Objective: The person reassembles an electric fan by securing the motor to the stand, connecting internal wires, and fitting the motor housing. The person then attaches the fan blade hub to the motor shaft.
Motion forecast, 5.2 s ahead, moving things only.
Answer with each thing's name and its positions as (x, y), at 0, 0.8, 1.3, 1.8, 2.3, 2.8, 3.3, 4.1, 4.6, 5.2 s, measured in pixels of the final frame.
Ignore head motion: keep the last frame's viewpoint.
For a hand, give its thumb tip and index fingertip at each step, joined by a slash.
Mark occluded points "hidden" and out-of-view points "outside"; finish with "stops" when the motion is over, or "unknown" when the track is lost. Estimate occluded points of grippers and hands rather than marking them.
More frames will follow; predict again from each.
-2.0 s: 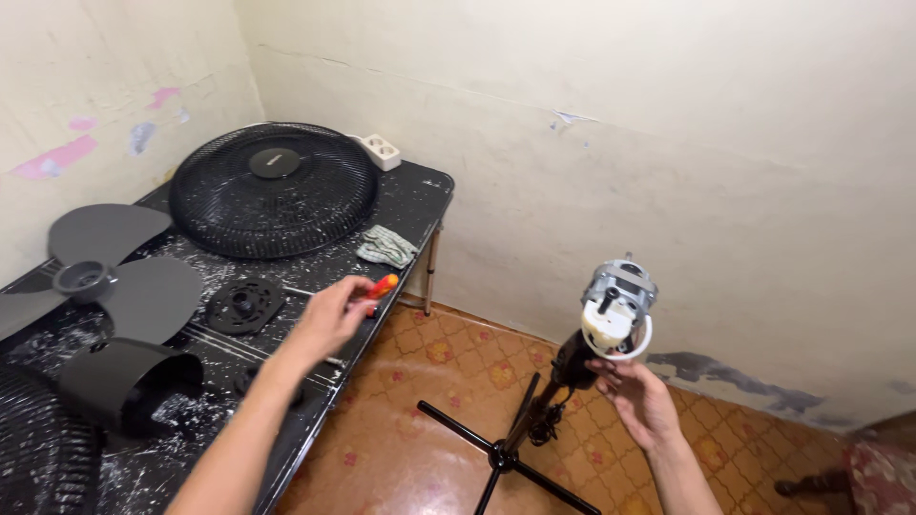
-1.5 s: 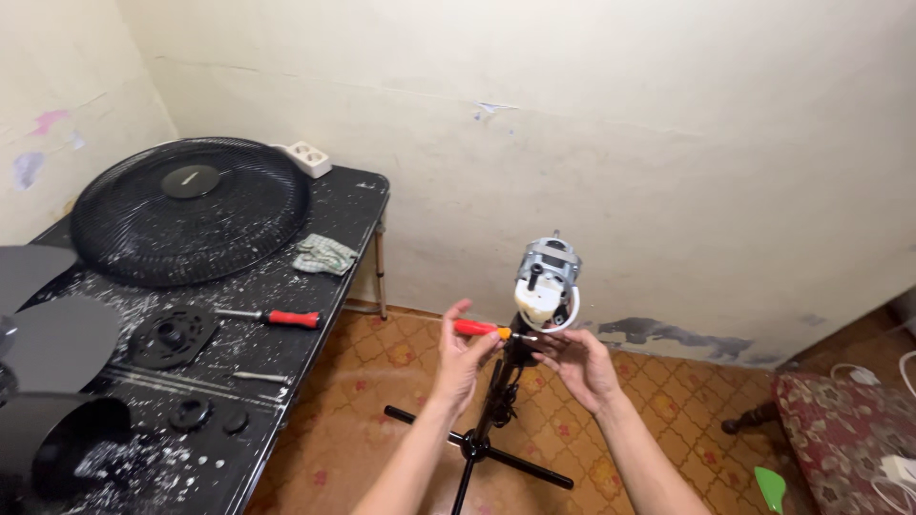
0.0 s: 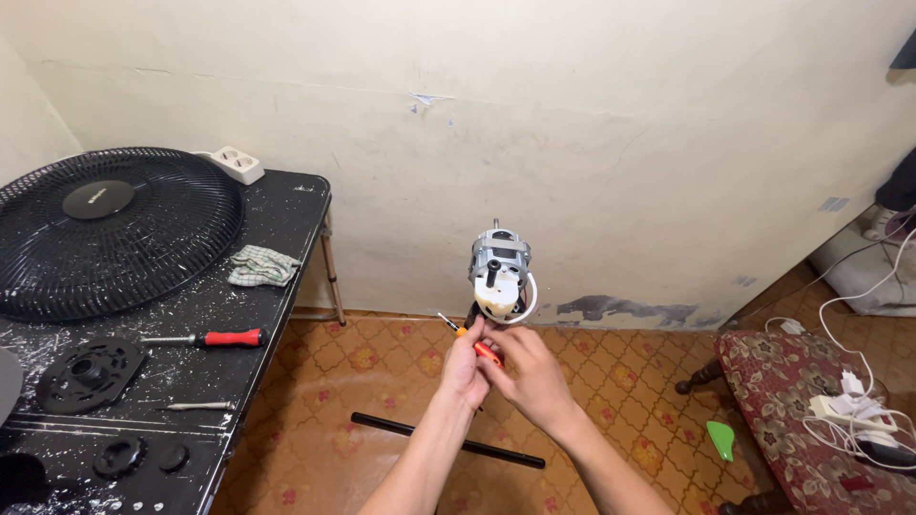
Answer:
small orange and red screwdriver: (475, 345) (508, 357) (499, 355) (502, 354) (496, 350) (495, 348) (504, 342) (500, 344) (487, 352) (493, 348)
left hand: (477, 318)/(494, 316) (487, 333)/(490, 322) (489, 328)/(491, 321) (486, 322)/(490, 320) (489, 323)/(490, 321) (495, 328)/(493, 321) (497, 326)/(494, 324) (487, 334)/(505, 318) (476, 340)/(471, 314) (485, 317)/(464, 291)
right hand: (487, 364)/(493, 335) (504, 368)/(511, 346) (491, 362)/(499, 347) (494, 359)/(504, 344) (490, 357)/(498, 344) (487, 358)/(499, 335) (499, 346)/(494, 338) (497, 350)/(494, 348) (480, 352)/(488, 345) (487, 349)/(494, 344)

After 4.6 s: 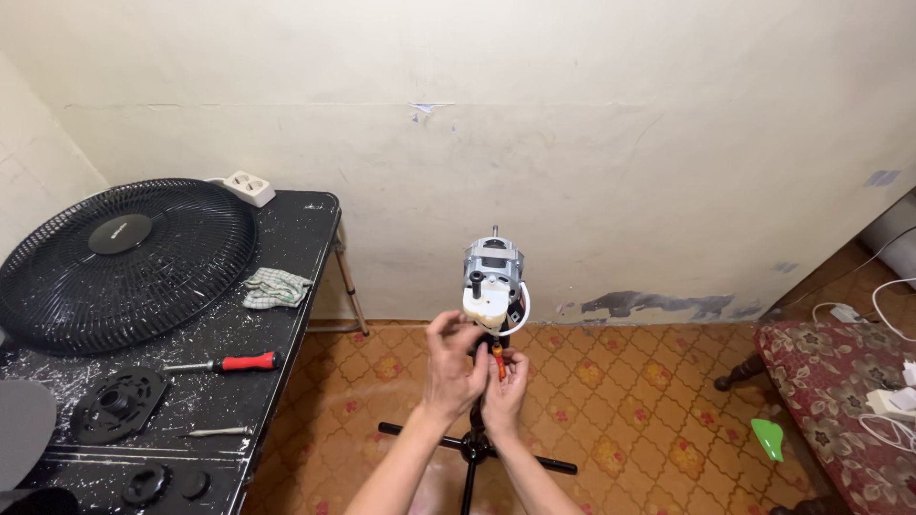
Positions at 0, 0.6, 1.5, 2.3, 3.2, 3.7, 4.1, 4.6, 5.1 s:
small orange and red screwdriver: (499, 359) (506, 355) (535, 348) (529, 370) (531, 365) (530, 364) (530, 360) (530, 362) (519, 363)
fan motor on black pedestal stand: (490, 288) (497, 286) (532, 288) (533, 297) (526, 296) (524, 294) (522, 294) (518, 294) (501, 298)
left hand: (483, 350)/(475, 325) (492, 326)/(471, 299) (522, 283)/(503, 271) (519, 295)/(520, 280) (510, 294)/(498, 286) (509, 293)/(498, 286) (507, 293)/(496, 288) (498, 331)/(485, 295) (498, 343)/(471, 296)
right hand: (493, 360)/(500, 352) (499, 356)/(506, 351) (534, 352)/(527, 348) (517, 369)/(522, 363) (523, 363)/(530, 355) (519, 360)/(533, 354) (522, 361)/(522, 357) (528, 362)/(529, 356) (506, 359)/(518, 352)

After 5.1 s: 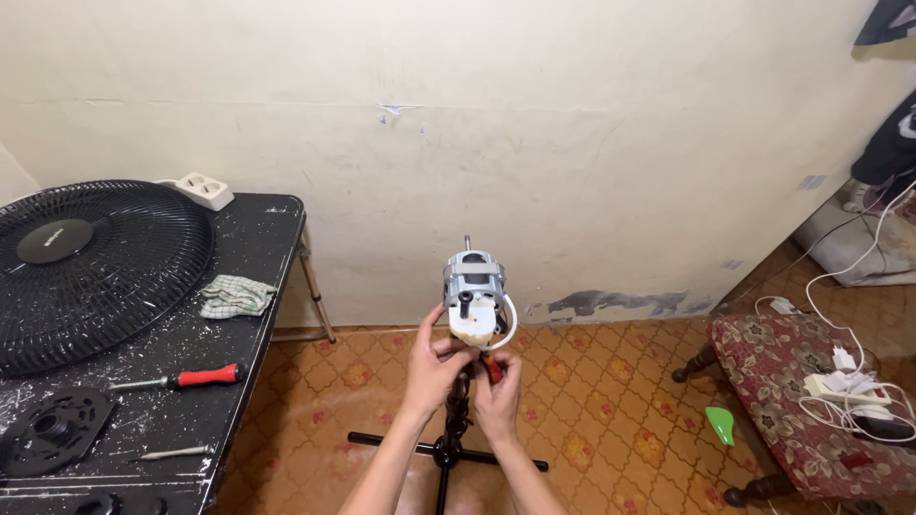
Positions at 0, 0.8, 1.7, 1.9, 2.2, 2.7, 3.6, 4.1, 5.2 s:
left hand: (472, 349)/(444, 303) (474, 351)/(437, 301) (469, 357)/(464, 340) (470, 355)/(465, 338) (471, 353)/(468, 339) (482, 358)/(476, 339) (481, 350)/(481, 341) (489, 351)/(491, 342) (487, 341)/(488, 337)

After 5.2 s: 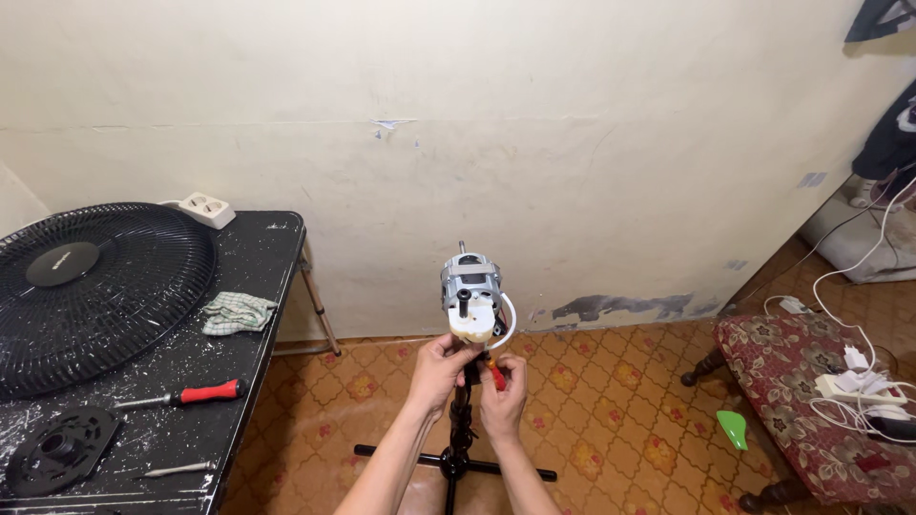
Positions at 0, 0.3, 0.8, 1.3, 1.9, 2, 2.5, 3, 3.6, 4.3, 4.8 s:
small orange and red screwdriver: (495, 372) (495, 373) (506, 368) (493, 363) (498, 340) (498, 341) (505, 343) (504, 347) (506, 373) stops
fan motor on black pedestal stand: (471, 303) (476, 305) (476, 310) (464, 313) (473, 295) (473, 295) (481, 288) (487, 292) (492, 296) (485, 298) (485, 298)
left hand: (480, 347)/(481, 342) (482, 348)/(484, 341) (482, 356)/(485, 346) (480, 369)/(452, 326) (482, 342)/(472, 308) (486, 347)/(469, 303) (495, 320)/(461, 241) (508, 328)/(446, 254) (485, 347)/(472, 326) (488, 341)/(483, 323) (487, 342)/(485, 325)
right hand: (485, 366)/(495, 364) (486, 364)/(487, 367) (504, 371)/(504, 355) (465, 377)/(476, 331) (470, 354)/(473, 327) (472, 352)/(476, 327) (476, 360)/(482, 332) (477, 364)/(483, 331) (502, 375)/(505, 363) (499, 363)/(503, 351) (494, 358)/(491, 350)

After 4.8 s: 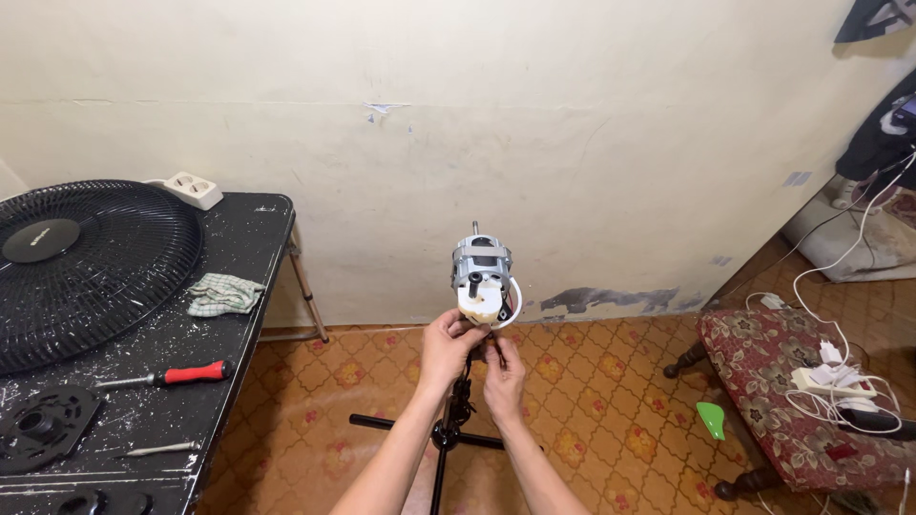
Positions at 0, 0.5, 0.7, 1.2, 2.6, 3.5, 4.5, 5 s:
small orange and red screwdriver: (499, 353) (494, 344) (492, 346) (490, 344) (489, 344) (489, 345) (428, 395) (250, 425)
left hand: (483, 328)/(481, 312) (484, 328)/(478, 311) (482, 330)/(474, 312) (473, 323)/(469, 313) (454, 292)/(473, 312) (456, 294)/(443, 283) (444, 404)/(440, 365) (290, 400)/(229, 359)
right hand: (488, 345)/(485, 337) (485, 345)/(483, 333) (481, 344)/(476, 332) (481, 343)/(476, 346) (486, 345)/(487, 338) (484, 343)/(476, 347) (442, 375)/(446, 359) (459, 330)/(465, 315)

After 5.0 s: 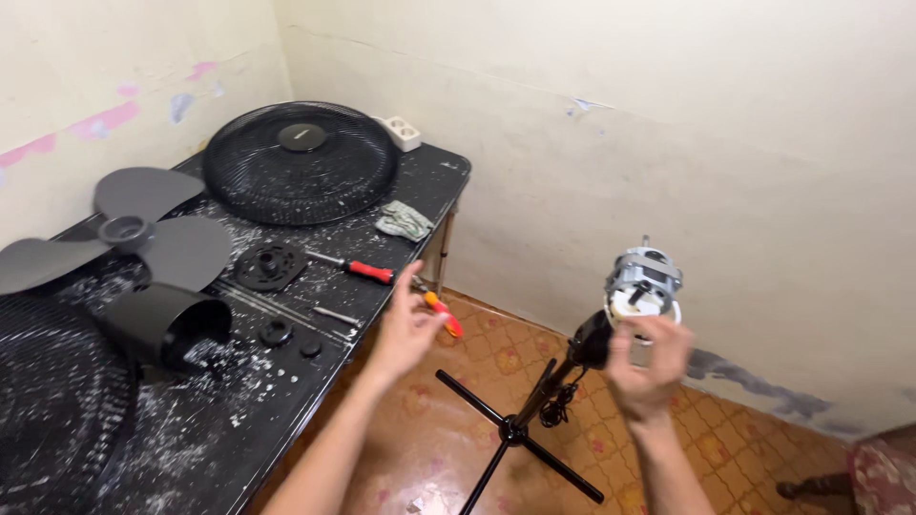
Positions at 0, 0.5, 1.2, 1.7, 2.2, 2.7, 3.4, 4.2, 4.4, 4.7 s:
small orange and red screwdriver: (441, 312) (353, 286) stops
fan motor on black pedestal stand: (643, 293) (645, 290) (643, 290) (644, 300) (637, 298) (645, 298) (662, 296) stops
left hand: (445, 316)/(414, 262) (355, 284)/(317, 265) (381, 266)/(369, 257) (619, 335)/(621, 338) (608, 327)/(613, 336) (605, 333)/(591, 296) (536, 300)/(535, 297) (262, 315)/(263, 304) (232, 313)/(230, 303) (152, 347)/(176, 270)
right hand: (615, 322)/(629, 311) (618, 314)/(655, 273) (620, 328)/(678, 280) (639, 346)/(645, 332) (614, 345)/(620, 332) (648, 348)/(647, 337) (587, 353)/(589, 346) (618, 348)/(619, 344) (621, 353)/(622, 351) (594, 351)/(597, 346)

